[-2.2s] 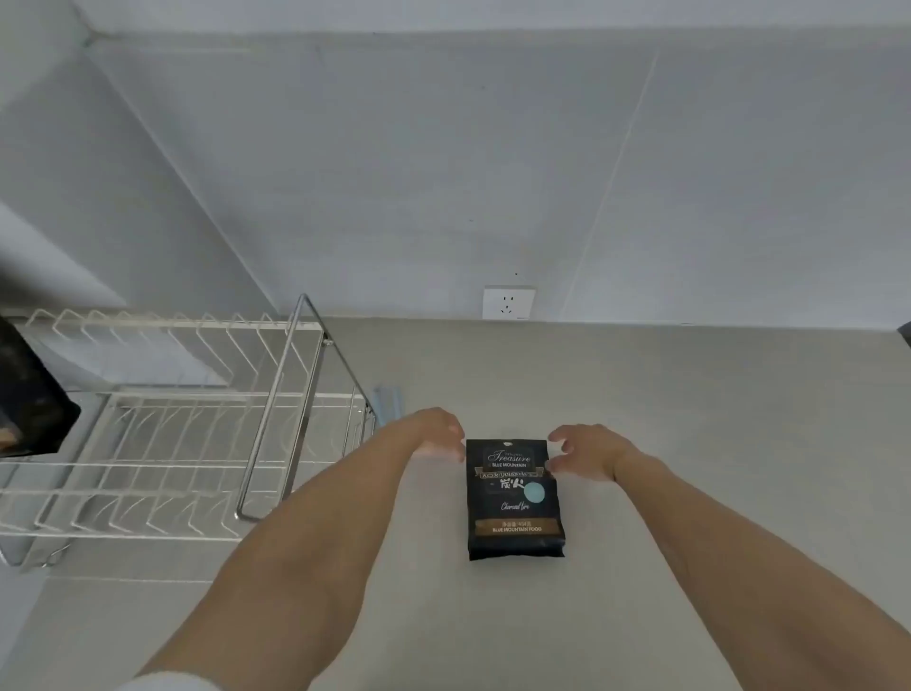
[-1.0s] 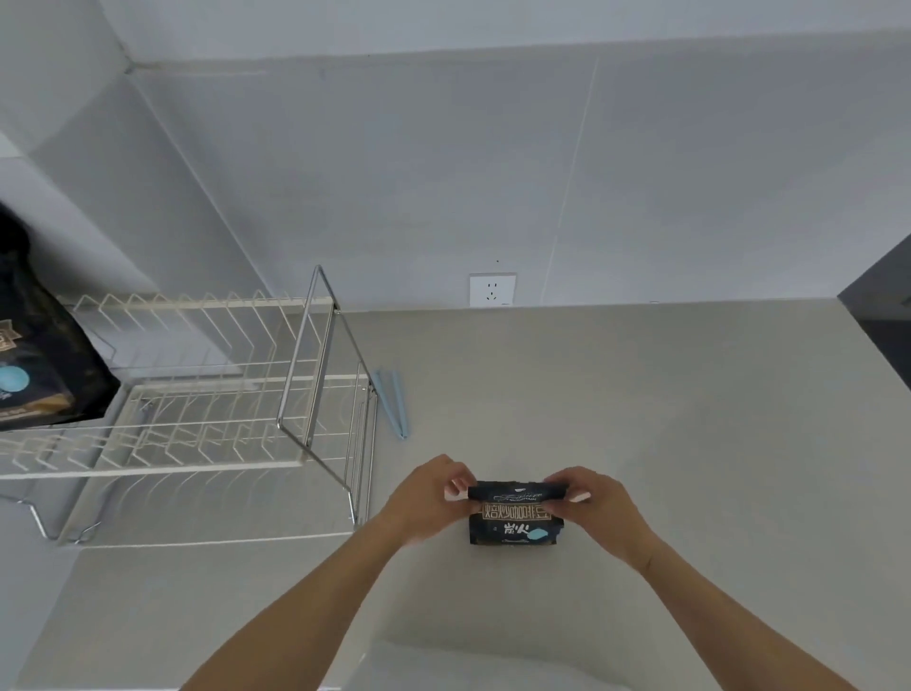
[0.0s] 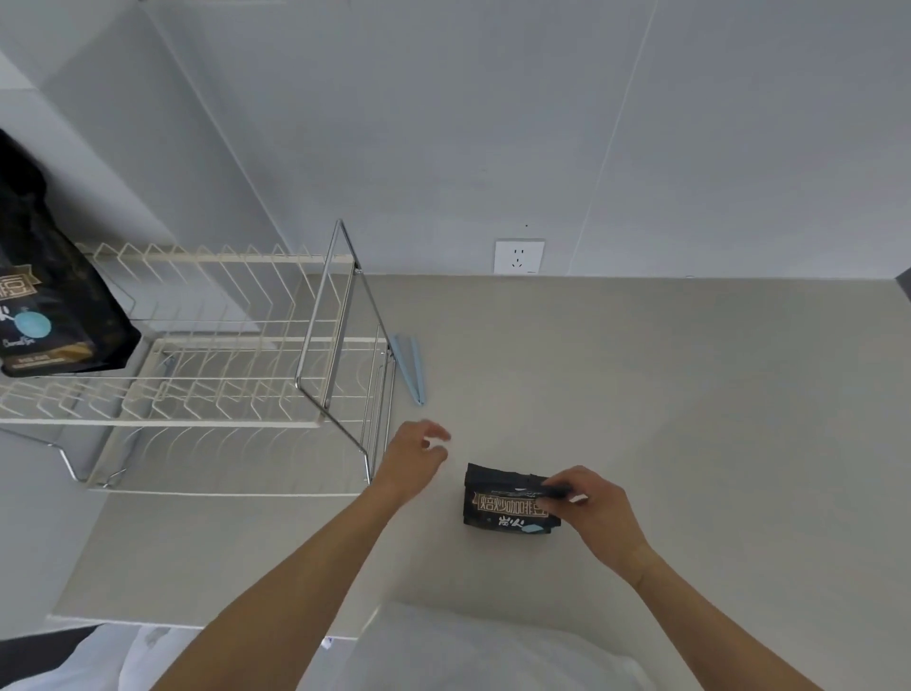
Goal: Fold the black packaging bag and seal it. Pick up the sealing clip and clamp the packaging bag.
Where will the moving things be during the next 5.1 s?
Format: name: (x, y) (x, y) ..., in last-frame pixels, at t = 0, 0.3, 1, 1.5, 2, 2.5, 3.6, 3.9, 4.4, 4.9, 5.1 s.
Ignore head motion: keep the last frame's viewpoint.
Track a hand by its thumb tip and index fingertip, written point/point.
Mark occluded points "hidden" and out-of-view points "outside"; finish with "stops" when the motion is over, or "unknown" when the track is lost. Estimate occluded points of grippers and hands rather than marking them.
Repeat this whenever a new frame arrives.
small black coffee bag: (511, 503) (512, 503) (512, 503) (513, 504) (514, 505) (512, 504) (517, 505) (524, 508) (542, 512) (547, 514) (550, 516)
light blue sealing clip: (410, 369) (410, 369) (436, 401) (466, 399) (471, 478) (510, 487) (522, 491) (524, 496) (539, 494) stops
left hand: (441, 448)/(451, 436) (446, 410)/(418, 379) (445, 429)/(431, 423) (439, 428)/(439, 425) (419, 507)/(419, 496) (457, 496)/(461, 488) (481, 495)/(486, 465) (512, 502)/(516, 472) (558, 501)/(550, 478) (567, 499)/(560, 481) (569, 500)/(561, 487)
right hand: (541, 503)/(540, 492) (543, 507)/(541, 494) (542, 505)/(542, 496) (544, 504)/(547, 496) (544, 497)/(544, 488) (561, 500)/(559, 493) (568, 501)/(574, 496) (564, 502)/(570, 496) (564, 529)/(571, 489) (572, 502)/(574, 489) (574, 502)/(577, 492)

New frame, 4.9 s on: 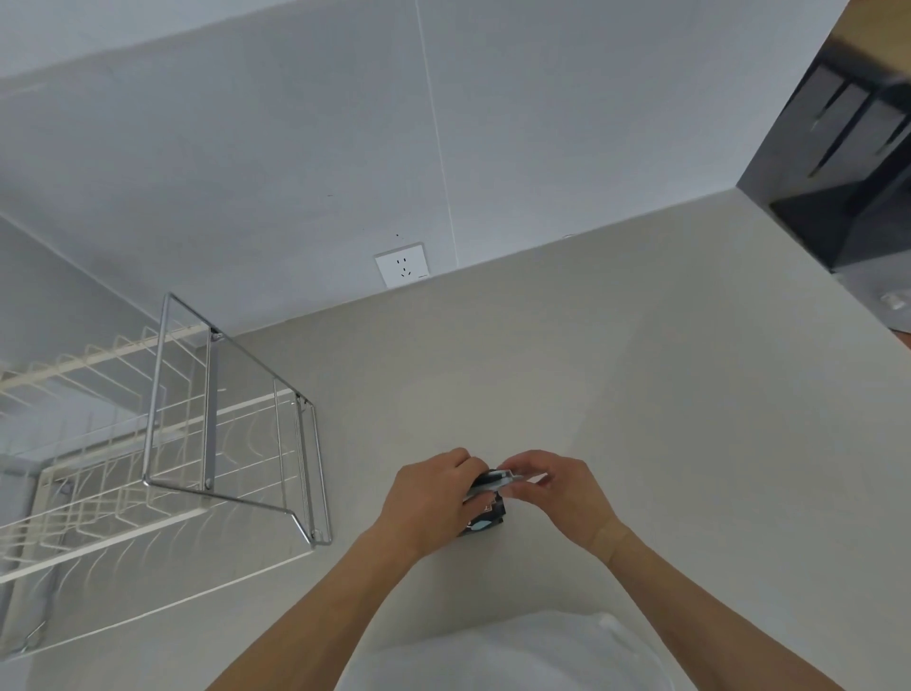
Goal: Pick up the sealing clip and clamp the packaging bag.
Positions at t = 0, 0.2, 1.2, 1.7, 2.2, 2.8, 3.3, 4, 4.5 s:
small black coffee bag: (484, 506) (488, 507) (473, 512) (475, 509) (468, 506) (427, 517) (424, 520) (428, 517) (436, 519)
light blue sealing clip: (487, 486) (491, 486) hidden hidden hidden (406, 499) (414, 504) (419, 505) (419, 515)
left hand: (494, 486)/(487, 470) (497, 485)/(490, 475) (482, 472)/(484, 464) (468, 472)/(477, 475) (464, 477)/(468, 475) (394, 496)/(390, 486) (400, 498)/(393, 487) (402, 506)/(399, 494) (423, 514)/(414, 504)
right hand: (503, 486)/(501, 473) (505, 485)/(506, 475) (484, 485)/(487, 472) (485, 486)/(488, 475) (481, 493)/(486, 485) (399, 485)/(396, 477) (404, 489)/(399, 491) (411, 494)/(399, 503) (421, 502)/(418, 501)

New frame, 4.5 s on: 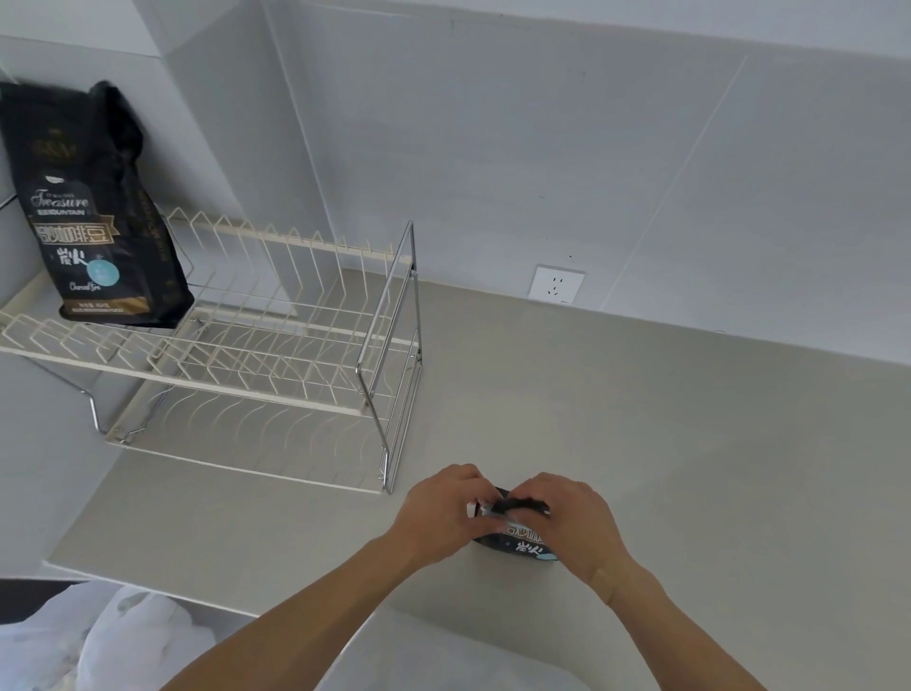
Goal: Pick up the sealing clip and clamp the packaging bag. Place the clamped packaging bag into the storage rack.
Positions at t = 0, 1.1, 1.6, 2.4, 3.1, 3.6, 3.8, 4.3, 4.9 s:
small black coffee bag: (515, 529) (546, 536) (553, 539) (508, 522) (532, 515) (523, 514) (522, 514) (532, 509) (553, 514)
light blue sealing clip: (501, 516) hidden hidden (500, 509) (530, 506) (535, 502) (536, 501) (540, 498) (562, 501)
left hand: (506, 517)/(499, 504) (558, 510)/(567, 498) (558, 513)/(565, 504) (490, 503)/(496, 497) (511, 497)/(516, 481) (513, 492)/(517, 491) (515, 494)/(519, 493) (495, 540)/(493, 466) (508, 530)/(511, 466)
right hand: (509, 506)/(504, 503) (558, 533)/(562, 512) (561, 530)/(567, 511) (499, 492)/(497, 492) (551, 506)/(547, 495) (515, 492)/(523, 487) (518, 493)/(525, 487) (555, 556)/(570, 484) (576, 561)/(591, 506)

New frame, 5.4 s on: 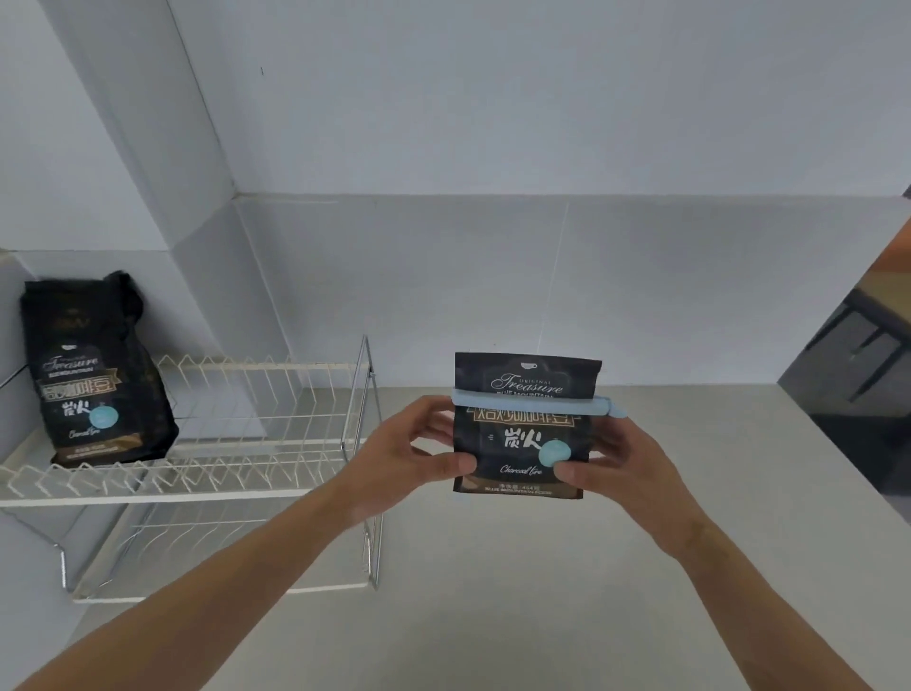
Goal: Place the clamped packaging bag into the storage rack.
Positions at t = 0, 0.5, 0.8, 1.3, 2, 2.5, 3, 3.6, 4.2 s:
small black coffee bag: (522, 426) (350, 347) (245, 357) (221, 399) (218, 414) (220, 381) (228, 382) (225, 384) (220, 385)
light blue sealing clip: (534, 405) (361, 321) (256, 334) (230, 382) (227, 397) (232, 364) stops
left hand: (470, 464)/(468, 412) (285, 386)/(294, 338) (195, 391)/(202, 349) (173, 436)/(183, 394) (184, 371)/(192, 358) (198, 333)/(204, 336) (202, 332)/(211, 338) (200, 332)/(209, 341) (203, 337)/(214, 323)
right hand: (559, 473)/(560, 418) (372, 386)/(392, 348) (268, 387)/(292, 354) (240, 429)/(256, 394) (250, 444)/(264, 408) (239, 408)/(258, 385) (249, 406)/(262, 386) (248, 400)/(254, 389) (242, 398)/(257, 387)

